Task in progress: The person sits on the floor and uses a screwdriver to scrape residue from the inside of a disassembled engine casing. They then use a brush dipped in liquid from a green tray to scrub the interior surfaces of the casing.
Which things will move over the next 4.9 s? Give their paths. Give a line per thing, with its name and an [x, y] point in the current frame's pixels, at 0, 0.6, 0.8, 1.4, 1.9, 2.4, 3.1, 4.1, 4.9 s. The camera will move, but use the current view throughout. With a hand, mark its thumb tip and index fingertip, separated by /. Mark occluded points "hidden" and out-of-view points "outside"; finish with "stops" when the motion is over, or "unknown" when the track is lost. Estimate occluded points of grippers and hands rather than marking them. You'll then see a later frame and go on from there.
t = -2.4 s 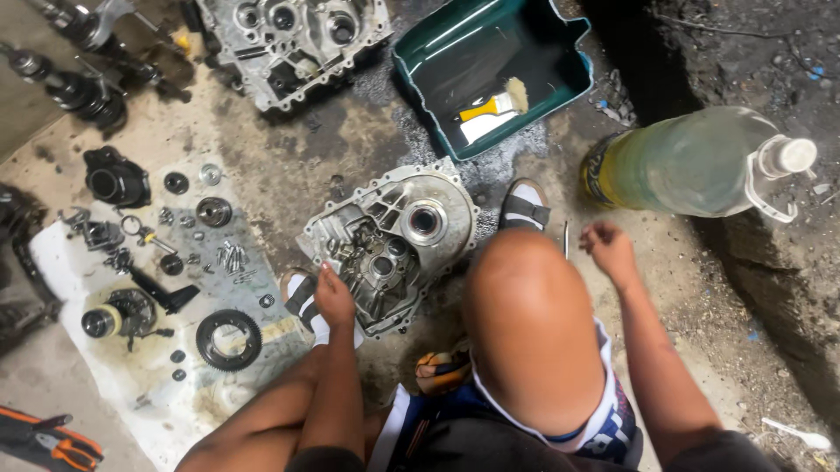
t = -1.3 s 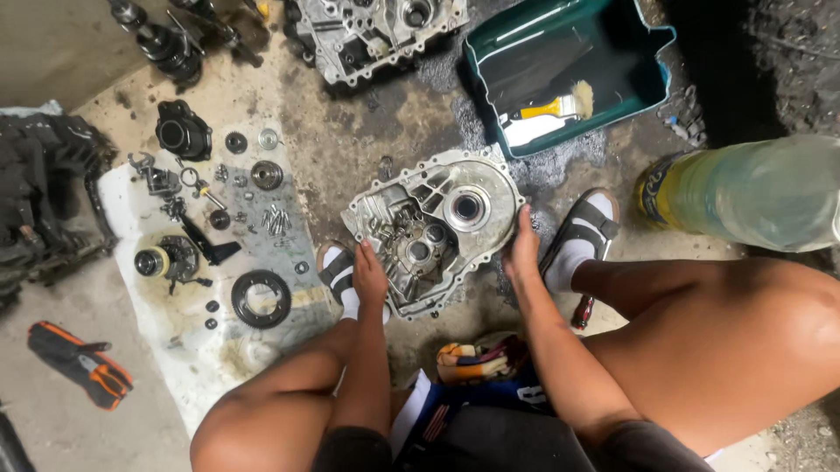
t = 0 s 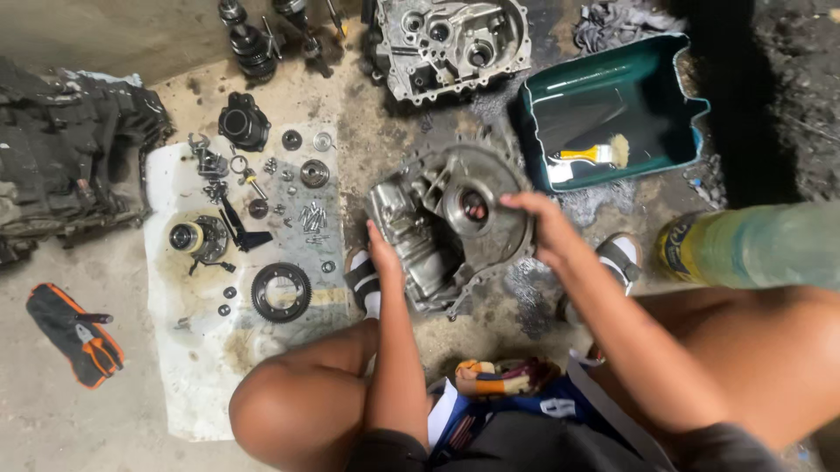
silver engine casing half with round bearing bore: [453, 226] [722, 126] [784, 118] [775, 133] [642, 167] [522, 197] [460, 202] [492, 209] [471, 175]
green plastic tray: [610, 113] [610, 113] [582, 106] [539, 161] [479, 201] [549, 200] stops
left hand: [369, 219]/[388, 217] [523, 169]/[512, 176] [559, 157]/[532, 162] [496, 210]/[480, 209] [454, 255]/[438, 254] [413, 174]/[415, 176] [486, 242]/[460, 209] [451, 227]/[460, 217] [420, 176]/[437, 167]
right hand: [512, 200]/[497, 202] [799, 162]/[772, 137] outside/[839, 139] outside [740, 175]/[711, 179] [539, 229]/[530, 212] [489, 233]/[478, 237] [463, 208]/[459, 217] [480, 309]/[475, 300]

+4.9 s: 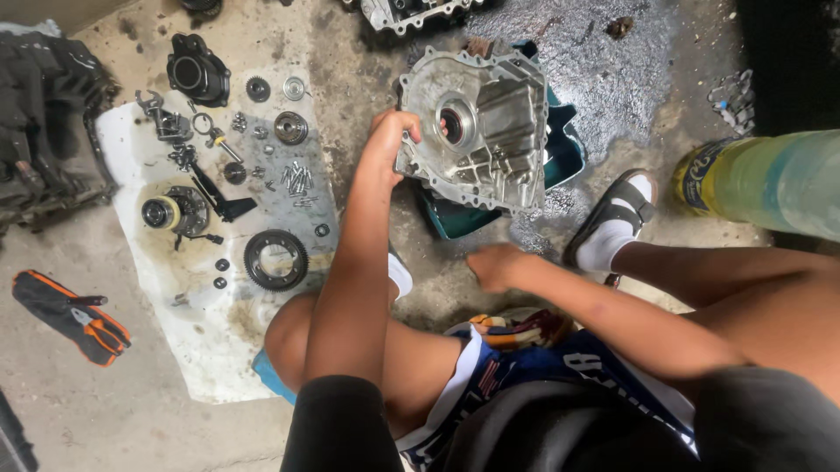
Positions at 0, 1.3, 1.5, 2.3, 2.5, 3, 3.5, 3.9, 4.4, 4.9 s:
silver engine casing half with round bearing bore: [475, 128] [487, 128] [487, 128] [516, 158] [514, 152] [427, 170] [415, 189] [423, 187] [486, 165] [510, 162]
yellow-handled paintbrush: hidden hidden hidden hidden hidden [520, 185] [528, 148] [520, 145] [553, 146] [566, 146]
left hand: [414, 135]/[434, 121] [419, 145]/[429, 116] [418, 146]/[427, 118] [457, 162]/[459, 157] [445, 162]/[449, 157] [371, 197]/[363, 193] [364, 215]/[362, 210] [374, 214]/[380, 198] [412, 197]/[408, 192] [435, 190]/[433, 188]
right hand: [490, 273]/[484, 263] [458, 194]/[452, 178] [460, 196]/[452, 181] [494, 248]/[476, 236] [497, 246]/[482, 235] [525, 201]/[520, 182] [524, 154]/[528, 145] [514, 163]/[513, 141] [558, 136]/[558, 132] [563, 130]/[562, 120]

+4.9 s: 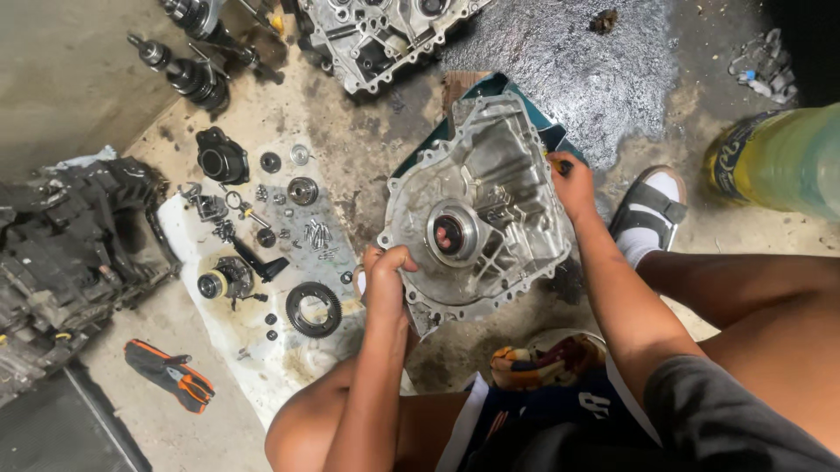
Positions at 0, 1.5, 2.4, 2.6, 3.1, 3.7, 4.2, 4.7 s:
silver engine casing half with round bearing bore: [478, 214] [445, 219] [449, 213] [452, 212] [454, 212] [441, 235] [381, 244] [377, 243]
yellow-handled paintbrush: [559, 165] [463, 190] [461, 176] [459, 177] [471, 175] [566, 161] [505, 197] [481, 193]
left hand: [407, 255]/[405, 253] [410, 237]/[421, 227] [401, 217]/[400, 218] [402, 214]/[390, 217] [401, 221]/[404, 229] [371, 262]/[371, 268] [332, 271]/[334, 273] [336, 270]/[333, 263]
right hand: [547, 155]/[544, 144] [460, 192]/[459, 182] [452, 184]/[447, 175] [451, 181]/[444, 173] [467, 182]/[457, 172] [557, 159]/[554, 153] [496, 192]/[493, 181] [483, 215]/[460, 188]

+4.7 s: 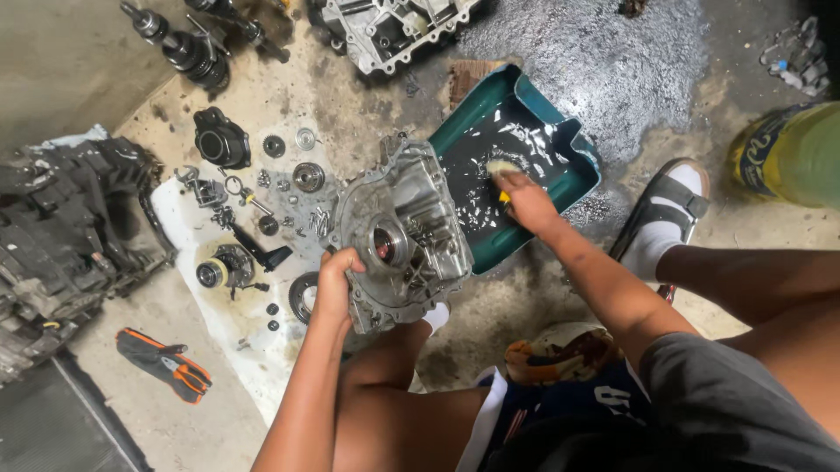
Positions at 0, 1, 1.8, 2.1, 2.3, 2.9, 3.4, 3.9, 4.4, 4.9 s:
silver engine casing half with round bearing bore: [398, 233] [403, 245] [414, 275] [414, 266] [415, 260] [413, 257] [408, 245] [392, 247] [397, 244] [395, 240]
yellow-handled paintbrush: [503, 182] [451, 158] [483, 184] [475, 183] [467, 161] [464, 175] [517, 166] [519, 204] [493, 209] [486, 243]
left hand: [355, 261]/[351, 254] [388, 267]/[387, 277] [401, 302]/[396, 296] [396, 285]/[396, 290] [396, 284]/[400, 286] [395, 285]/[394, 291] [377, 278]/[376, 280] [356, 285]/[354, 287] [364, 290]/[361, 290] [367, 279]/[370, 283]
right hand: [503, 205]/[480, 177] [437, 162]/[447, 160] [467, 174]/[476, 166] [461, 176]/[470, 170] [463, 174]/[464, 165] [449, 176]/[462, 178] [508, 171]/[511, 161] [523, 230]/[506, 191] [496, 215]/[482, 197] [475, 238]/[471, 231]

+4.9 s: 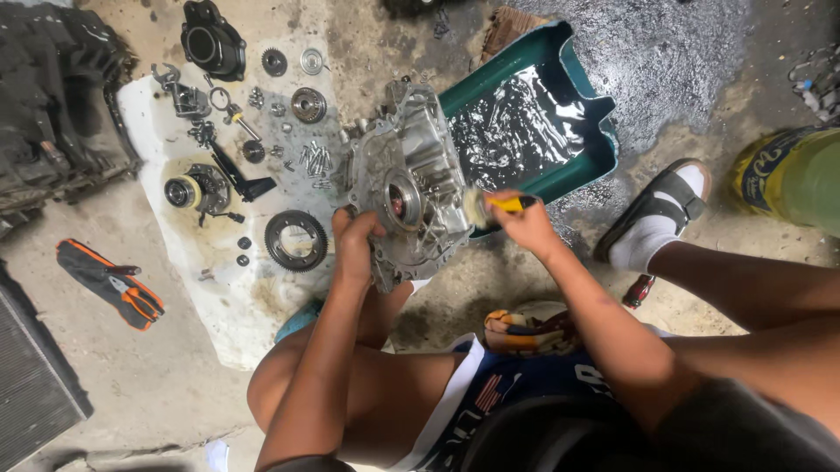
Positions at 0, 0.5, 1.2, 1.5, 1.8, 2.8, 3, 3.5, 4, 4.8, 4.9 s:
silver engine casing half with round bearing bore: [408, 184] [408, 179] [426, 196] [416, 198] [415, 198] [416, 187] [414, 189] [414, 190] [413, 191] [421, 186] [419, 184]
yellow-handled paintbrush: [496, 206] [498, 211] [491, 180] [465, 180] [472, 140] [529, 159] [499, 137] [454, 147] [428, 169] [432, 161] [444, 160]
left hand: [371, 220]/[373, 224] [372, 212]/[373, 215] [382, 222]/[384, 221] [383, 224]/[388, 222] [386, 224]/[390, 224] [381, 225]/[379, 211] [372, 226]/[369, 213] [378, 227]/[374, 218] [374, 227]/[370, 221] [380, 220]/[382, 205] [378, 218]/[380, 206]
right hand: [486, 198]/[483, 191] [488, 204]/[485, 201] [488, 185]/[483, 177] [476, 183]/[463, 176] [477, 161]/[464, 145] [509, 155]/[508, 142] [487, 136]/[487, 124] [442, 159]/[436, 142] [436, 174]/[425, 158] stops

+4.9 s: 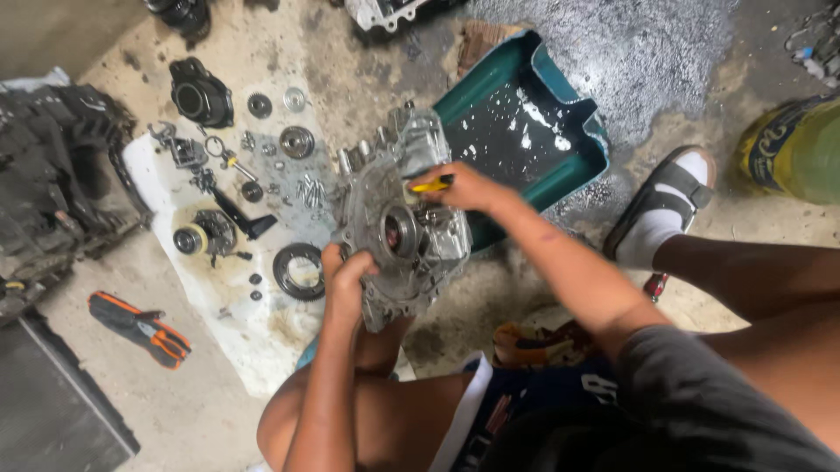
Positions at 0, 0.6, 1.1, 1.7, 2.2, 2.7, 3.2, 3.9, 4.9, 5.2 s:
silver engine casing half with round bearing bore: [402, 216] [394, 218] [398, 216] [397, 212] [402, 212] [403, 212] [406, 211] [391, 220] [418, 226] [416, 233]
yellow-handled paintbrush: [427, 186] [493, 167] [450, 182] [444, 182] [450, 193] [465, 213] [482, 187] [481, 173] [438, 174] [458, 172]
left hand: [363, 257]/[366, 243] [347, 262]/[343, 258] [356, 258]/[353, 258] [368, 252]/[378, 232] [353, 249]/[351, 252] [358, 246]/[352, 251] [360, 246]/[360, 246] [331, 289]/[321, 276] [349, 281]/[338, 271] [349, 285]/[335, 273]
right hand: [424, 196]/[410, 185] [499, 180]/[487, 160] [439, 201]/[428, 187] [445, 191]/[447, 184] [448, 209]/[434, 195] [463, 222]/[450, 204] [479, 198]/[473, 185] [485, 186]/[467, 162] [429, 188]/[425, 181] [446, 191]/[442, 178]

